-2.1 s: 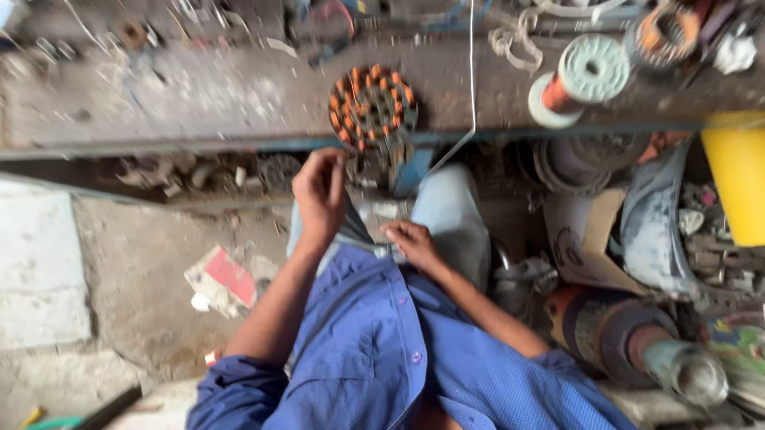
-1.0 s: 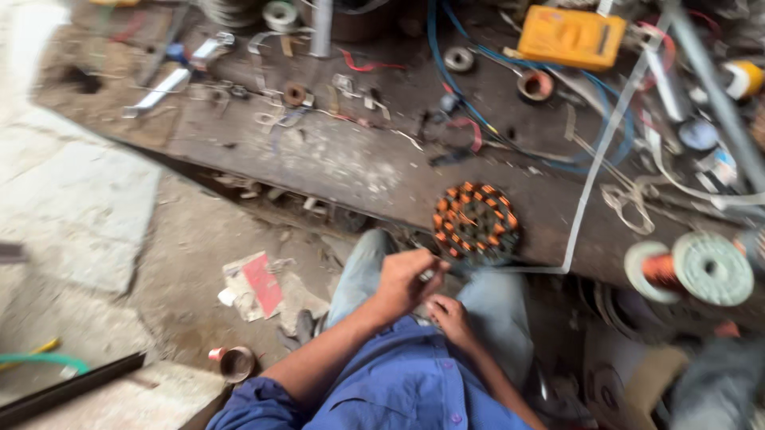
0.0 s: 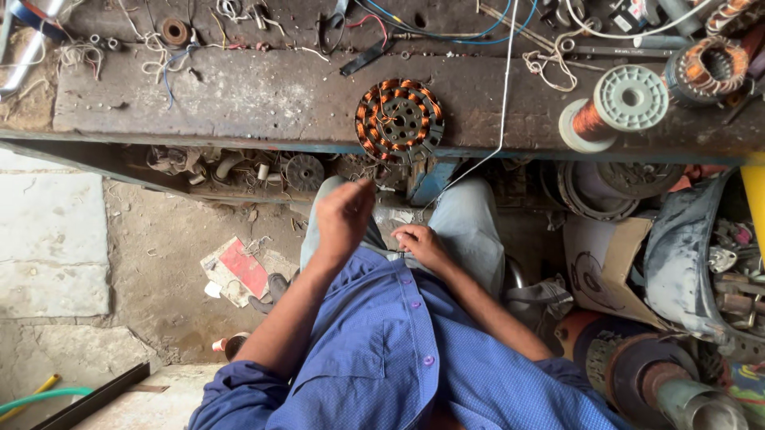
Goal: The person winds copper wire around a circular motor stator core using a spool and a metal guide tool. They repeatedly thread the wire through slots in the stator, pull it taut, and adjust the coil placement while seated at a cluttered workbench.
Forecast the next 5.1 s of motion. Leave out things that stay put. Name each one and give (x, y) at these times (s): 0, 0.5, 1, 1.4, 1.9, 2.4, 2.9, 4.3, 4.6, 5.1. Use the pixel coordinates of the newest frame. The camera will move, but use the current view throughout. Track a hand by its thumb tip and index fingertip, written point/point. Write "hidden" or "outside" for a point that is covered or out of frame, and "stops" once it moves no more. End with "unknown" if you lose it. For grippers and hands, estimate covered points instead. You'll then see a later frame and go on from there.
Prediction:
thin copper wire strand: (374, 177) (406, 185) (366, 194) (378, 161) (388, 165) (394, 184) (360, 167) (390, 163) (398, 165) (350, 172)
left hand: (373, 191)/(374, 180) (404, 203)/(407, 194) (364, 201)/(359, 189) (370, 173)/(361, 165) (377, 178)/(385, 169) (382, 190)/(389, 188) (353, 182)/(349, 170) (384, 176)/(381, 165) (393, 177)/(394, 174) (343, 181)/(347, 178)

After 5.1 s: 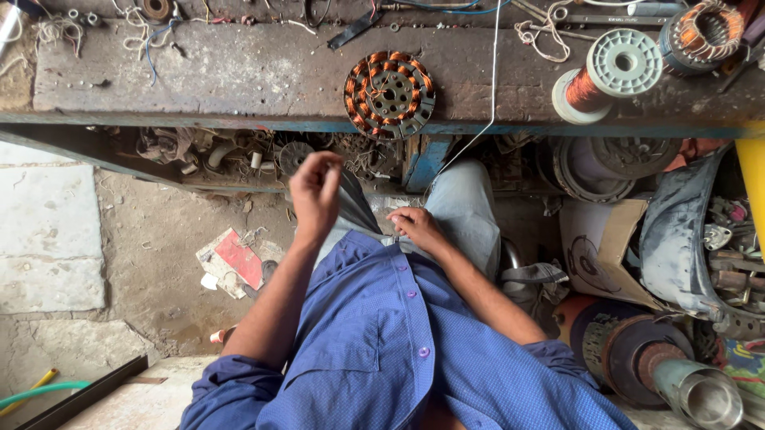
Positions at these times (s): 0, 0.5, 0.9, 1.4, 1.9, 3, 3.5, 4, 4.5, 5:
thin copper wire strand: (345, 155) (364, 135) (365, 148) (399, 148) (387, 160) (405, 173) (354, 137) (375, 141) (379, 160) (410, 175)
left hand: (337, 163)/(342, 160) (358, 141)/(359, 139) (361, 160)/(363, 154) (392, 156)/(394, 150) (377, 165)/(381, 165) (394, 180)/(395, 176) (349, 168)/(355, 185) (369, 149)/(368, 145) (378, 164)/(362, 189) (410, 181)/(392, 193)

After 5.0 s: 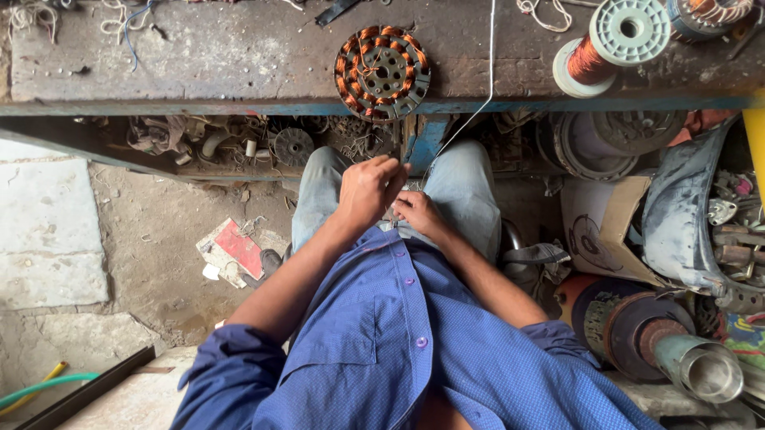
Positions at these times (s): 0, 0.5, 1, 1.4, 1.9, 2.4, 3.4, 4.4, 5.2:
thin copper wire strand: (408, 159) (344, 154) (355, 133) (363, 116) (390, 124) (359, 124) (391, 151) hidden (386, 138)
left hand: (408, 165)/(390, 178) (339, 161)/(320, 185) (322, 189)/(307, 147) (356, 130)/(348, 106) (387, 135)/(386, 127) (350, 128)/(353, 136) (388, 157)/(377, 172) (298, 148)/(285, 133) (377, 141)/(379, 140)

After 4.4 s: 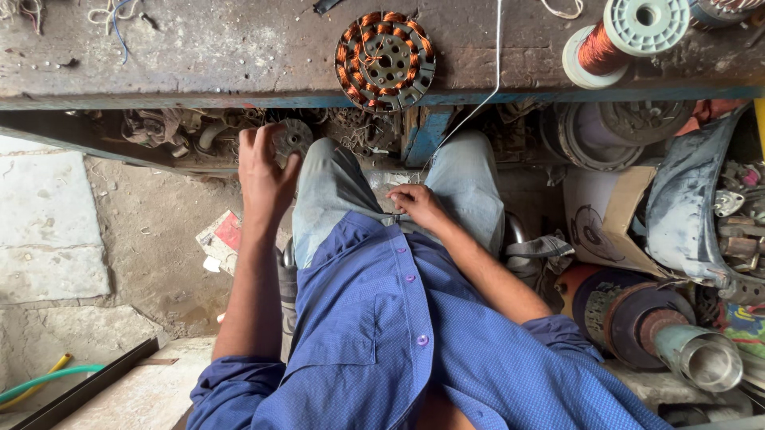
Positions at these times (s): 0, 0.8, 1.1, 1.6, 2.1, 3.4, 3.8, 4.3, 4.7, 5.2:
thin copper wire strand: hidden (384, 134) (406, 143) (331, 128) (345, 150) (373, 118) (351, 130) (331, 123) (376, 115) (399, 118)
left hand: (296, 148)/(282, 132) (376, 139)/(377, 138) (398, 154)/(400, 151) (316, 146)/(318, 149) (336, 164)/(338, 161) (366, 127)/(364, 137) (341, 133)/(323, 165) (320, 126)/(308, 158) (368, 122)/(360, 119) (393, 125)/(394, 125)

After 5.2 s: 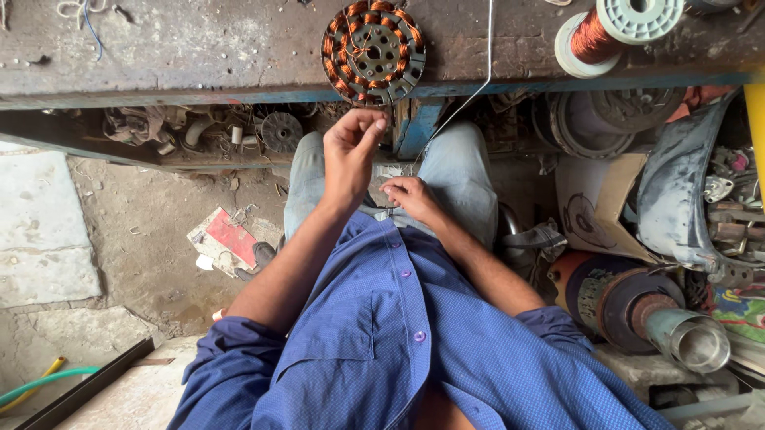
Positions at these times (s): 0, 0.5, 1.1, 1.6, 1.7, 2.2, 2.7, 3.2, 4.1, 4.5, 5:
thin copper wire strand: (390, 112) (324, 114) (336, 140) (390, 120) (389, 118) (326, 124) (373, 107) (374, 108) (375, 155) (377, 115) (384, 116)
left hand: (383, 121)/(384, 120) (318, 122)/(320, 128) (334, 143)/(333, 146) (384, 127)/(385, 121) (383, 128)/(385, 122) (319, 128)/(314, 151) (384, 139)/(367, 117) (384, 121)/(383, 131) (367, 164)/(362, 180) (397, 209)/(395, 213) (352, 108)/(349, 63)
right hand: (387, 189)/(381, 192) (387, 190)/(381, 191) (388, 191)/(381, 193) (388, 190)/(382, 192) (389, 191)/(382, 192) (386, 191)/(381, 193) (387, 186)/(381, 187) (388, 191)/(383, 192) (416, 214)/(419, 178) (396, 141)/(386, 123) (399, 131)/(390, 123)

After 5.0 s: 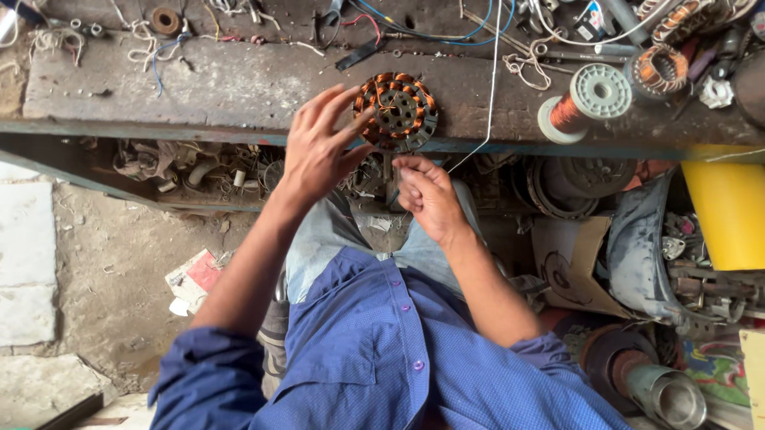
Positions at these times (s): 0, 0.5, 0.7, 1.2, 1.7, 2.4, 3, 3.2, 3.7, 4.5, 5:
thin copper wire strand: (393, 160) (378, 172) (367, 186) (398, 161) (368, 177) (363, 175) (413, 193) (411, 178) (359, 197) (398, 162) (357, 181)
left hand: (367, 151)/(370, 114) (388, 158)/(382, 123) (367, 140)/(352, 102) (320, 87)/(298, 78) (310, 79)/(291, 90) (309, 83)/(291, 93) (307, 82)/(291, 89) (306, 81)/(290, 89) (309, 79)/(293, 91) stops
right hand: (406, 173)/(398, 166) (389, 182)/(381, 180) (378, 196)/(369, 191) (406, 166)/(396, 167) (386, 187)/(375, 184) (376, 184)/(365, 179) (427, 203)/(417, 201) (429, 211)/(417, 210) (362, 218)/(355, 199) (413, 167)/(400, 168) (367, 187)/(359, 189)

